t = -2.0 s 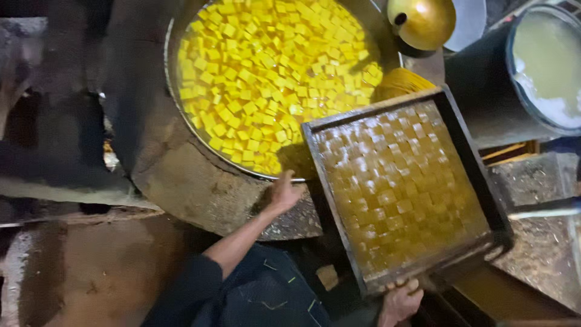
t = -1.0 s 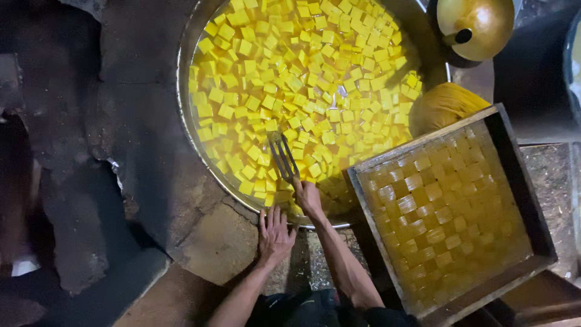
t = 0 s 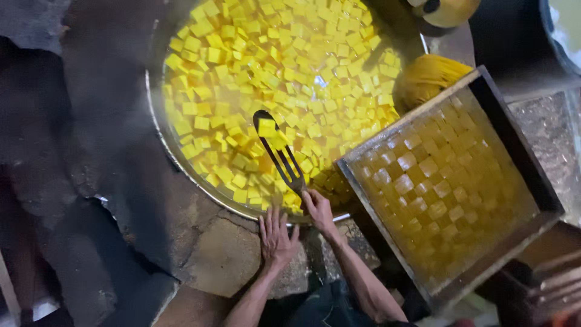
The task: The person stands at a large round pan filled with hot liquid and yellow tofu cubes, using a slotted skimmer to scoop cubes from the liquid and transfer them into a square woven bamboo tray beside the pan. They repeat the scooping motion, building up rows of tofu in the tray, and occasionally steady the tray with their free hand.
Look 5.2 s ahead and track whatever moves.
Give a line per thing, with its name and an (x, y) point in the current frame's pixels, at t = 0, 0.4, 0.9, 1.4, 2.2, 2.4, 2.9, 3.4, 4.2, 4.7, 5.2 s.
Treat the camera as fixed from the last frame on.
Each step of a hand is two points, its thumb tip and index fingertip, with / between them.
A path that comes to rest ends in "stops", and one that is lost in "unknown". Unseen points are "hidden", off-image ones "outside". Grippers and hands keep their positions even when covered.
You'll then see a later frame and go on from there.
slotted metal skimmer: (283, 158) (292, 175) (282, 161) (284, 138) (385, 199) (390, 195) (389, 209) (310, 166) (287, 146) (283, 143) (287, 156)
bunch of yellow tofu cubes: (271, 133) (287, 159) (276, 139) (272, 109) (377, 178) (359, 176) stops
bunch of yellow tofu cubes: hidden hidden hidden hidden hidden hidden hidden hidden hidden (269, 118) (276, 135)
left hand: (297, 227)/(283, 213) (296, 227)/(283, 213) (295, 227)/(281, 215) (292, 223)/(279, 211) (315, 227)/(306, 218) (331, 222)/(324, 211) (369, 163)/(369, 158) (282, 205)/(271, 190) (288, 220)/(271, 202) stops
right hand: (303, 190)/(299, 192) (309, 194)/(313, 202) (293, 173)/(297, 183) (302, 170)/(298, 174) (403, 229)/(401, 227) (402, 229)/(408, 229) (405, 250)/(411, 245) (331, 194)/(325, 204) (297, 163)/(301, 171) (295, 161)/(300, 169) (296, 171)/(298, 180)

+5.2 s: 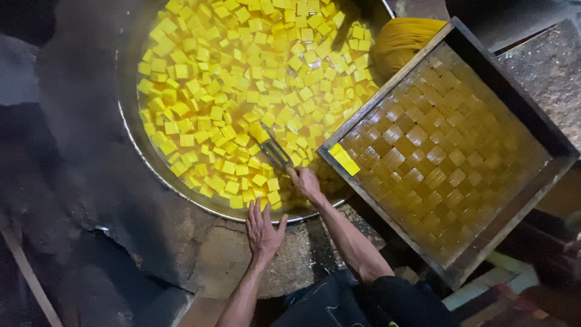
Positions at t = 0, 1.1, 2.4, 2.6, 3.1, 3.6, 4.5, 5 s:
slotted metal skimmer: (274, 151) (281, 145) (276, 155) (287, 163) (282, 154) (268, 138) (397, 206) (386, 196)
bunch of yellow tofu cubes: (259, 133) (269, 123) (269, 138) (281, 150) (274, 142) (261, 118) (387, 189) (368, 192)
left hand: (285, 217)/(267, 203) (285, 220)/(269, 206) (281, 219)/(264, 207) (281, 217)/(264, 204) (281, 219)/(264, 206) (281, 219)/(265, 206) (324, 220)/(312, 204) (357, 196)/(351, 177)
right hand: (285, 164)/(291, 173) (291, 161)/(296, 166) (292, 182)/(294, 185) (301, 186)/(305, 191) (291, 172)/(297, 180) (272, 153)/(277, 158) (422, 241)/(423, 240) (411, 231)/(419, 226)

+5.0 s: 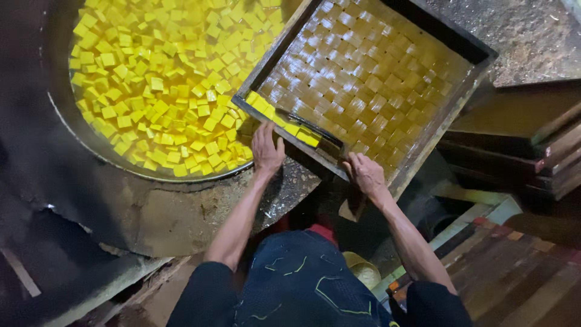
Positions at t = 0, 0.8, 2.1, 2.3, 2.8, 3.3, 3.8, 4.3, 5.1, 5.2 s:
slotted metal skimmer: (315, 133) (226, 120) (211, 115) (208, 113) (206, 115) (194, 100) (194, 102) (208, 116) (216, 109) (214, 110)
bunch of yellow tofu cubes: hidden hidden hidden hidden hidden (180, 86) (175, 88) (201, 108) (212, 100) (209, 101)
left hand: (282, 135)/(272, 117) (217, 149)/(198, 137) (232, 166)/(215, 155) (232, 166)/(214, 155) (232, 167)/(215, 157) stops
right hand: (345, 162)/(352, 156) (252, 143)/(255, 159) (224, 128)/(237, 130) (216, 124)/(230, 129) (215, 123)/(227, 134) (203, 111)/(215, 122) (202, 109)/(215, 121) (225, 134)/(233, 141) (226, 123)/(238, 135) (224, 121)/(236, 131)

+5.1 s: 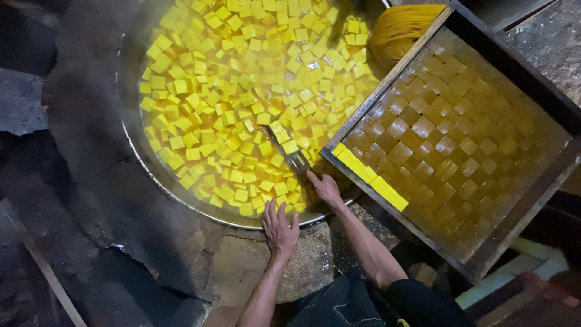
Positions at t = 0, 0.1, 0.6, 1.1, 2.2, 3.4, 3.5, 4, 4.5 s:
slotted metal skimmer: (290, 151) (289, 152) (266, 142) (420, 217) (465, 255) (275, 150) (277, 148) (448, 237) (486, 286)
bunch of yellow tofu cubes: (283, 137) (281, 138) (249, 122) (396, 191) (414, 225) (425, 227) (425, 227) (425, 227) (416, 231)
single yellow tofu cube: hidden hidden hidden hidden hidden (259, 122) (260, 120) (426, 194) (452, 248)
left hand: (296, 214)/(282, 202) (296, 215)/(282, 202) (293, 210)/(279, 199) (308, 229)/(298, 218) (397, 215)/(405, 203) (304, 214)/(290, 200) (302, 214)/(288, 200) (309, 229)/(302, 219) (453, 254)/(454, 237)
right hand: (303, 169)/(308, 178) (302, 167)/(307, 174) (287, 165)/(287, 177) (455, 260)/(453, 253) (497, 303)/(507, 297) (290, 171)/(292, 179) (297, 177)/(296, 185) (459, 304)/(460, 296) outside

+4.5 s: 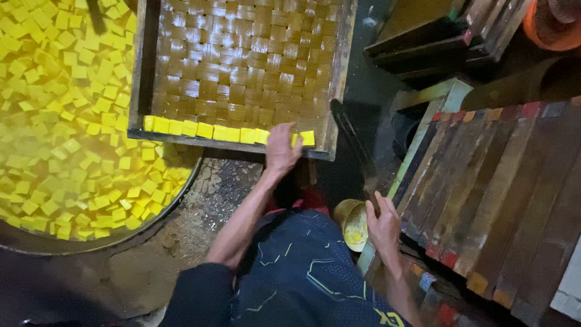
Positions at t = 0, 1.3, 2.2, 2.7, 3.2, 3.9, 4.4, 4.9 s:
slotted metal skimmer: (353, 144) (110, 146) (100, 149) (81, 147) (85, 161) (120, 143) (110, 150) (93, 137)
bunch of yellow tofu cubes: (265, 137) (252, 130) stops
bunch of yellow tofu cubes: hidden hidden (53, 148) (37, 148) (47, 158) (94, 144) (88, 150) (65, 133)
left hand: (302, 136)/(293, 121) (156, 189)/(138, 189) (171, 191)/(158, 191) (173, 193)/(161, 192) stops
right hand: (369, 203)/(378, 193) (130, 159)/(143, 151) (118, 156)/(133, 150) (95, 155)/(115, 149) (121, 170)/(134, 168) (129, 150)/(148, 145) (127, 155)/(147, 159) (100, 143)/(122, 143)

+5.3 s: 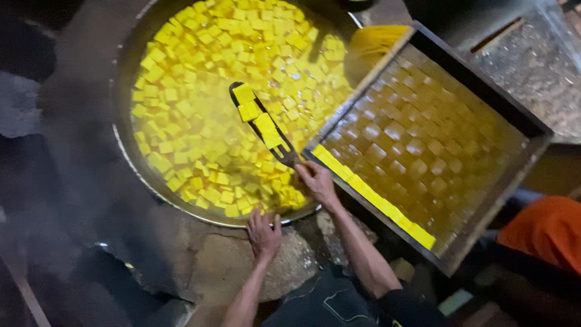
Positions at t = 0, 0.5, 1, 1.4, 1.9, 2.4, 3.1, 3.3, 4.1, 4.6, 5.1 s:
slotted metal skimmer: (268, 132) (369, 161) (373, 182) (375, 157) (277, 164) (268, 151) (257, 139) (258, 143) (270, 139) (267, 152) (267, 153)
bunch of yellow tofu cubes: (257, 115) (356, 147) (348, 164) (342, 155) stops
bunch of yellow tofu cubes: hidden hidden hidden hidden hidden hidden (241, 114) (243, 116) (261, 122) (270, 154) (262, 146)
left hand: (278, 216)/(270, 212) (280, 199)/(274, 193) (332, 151)/(340, 133) (301, 176)/(306, 154) (266, 212)/(250, 200) (269, 217)/(253, 206) stops
right hand: (297, 167)/(297, 165) (395, 190)/(399, 186) (399, 222)/(403, 214) (387, 204)/(392, 196) (288, 178)/(296, 188) (277, 167)/(284, 171) (265, 151)/(271, 158) (274, 168)/(277, 172) (275, 149)/(281, 157) (282, 176)/(284, 182) (273, 166)/(280, 170)

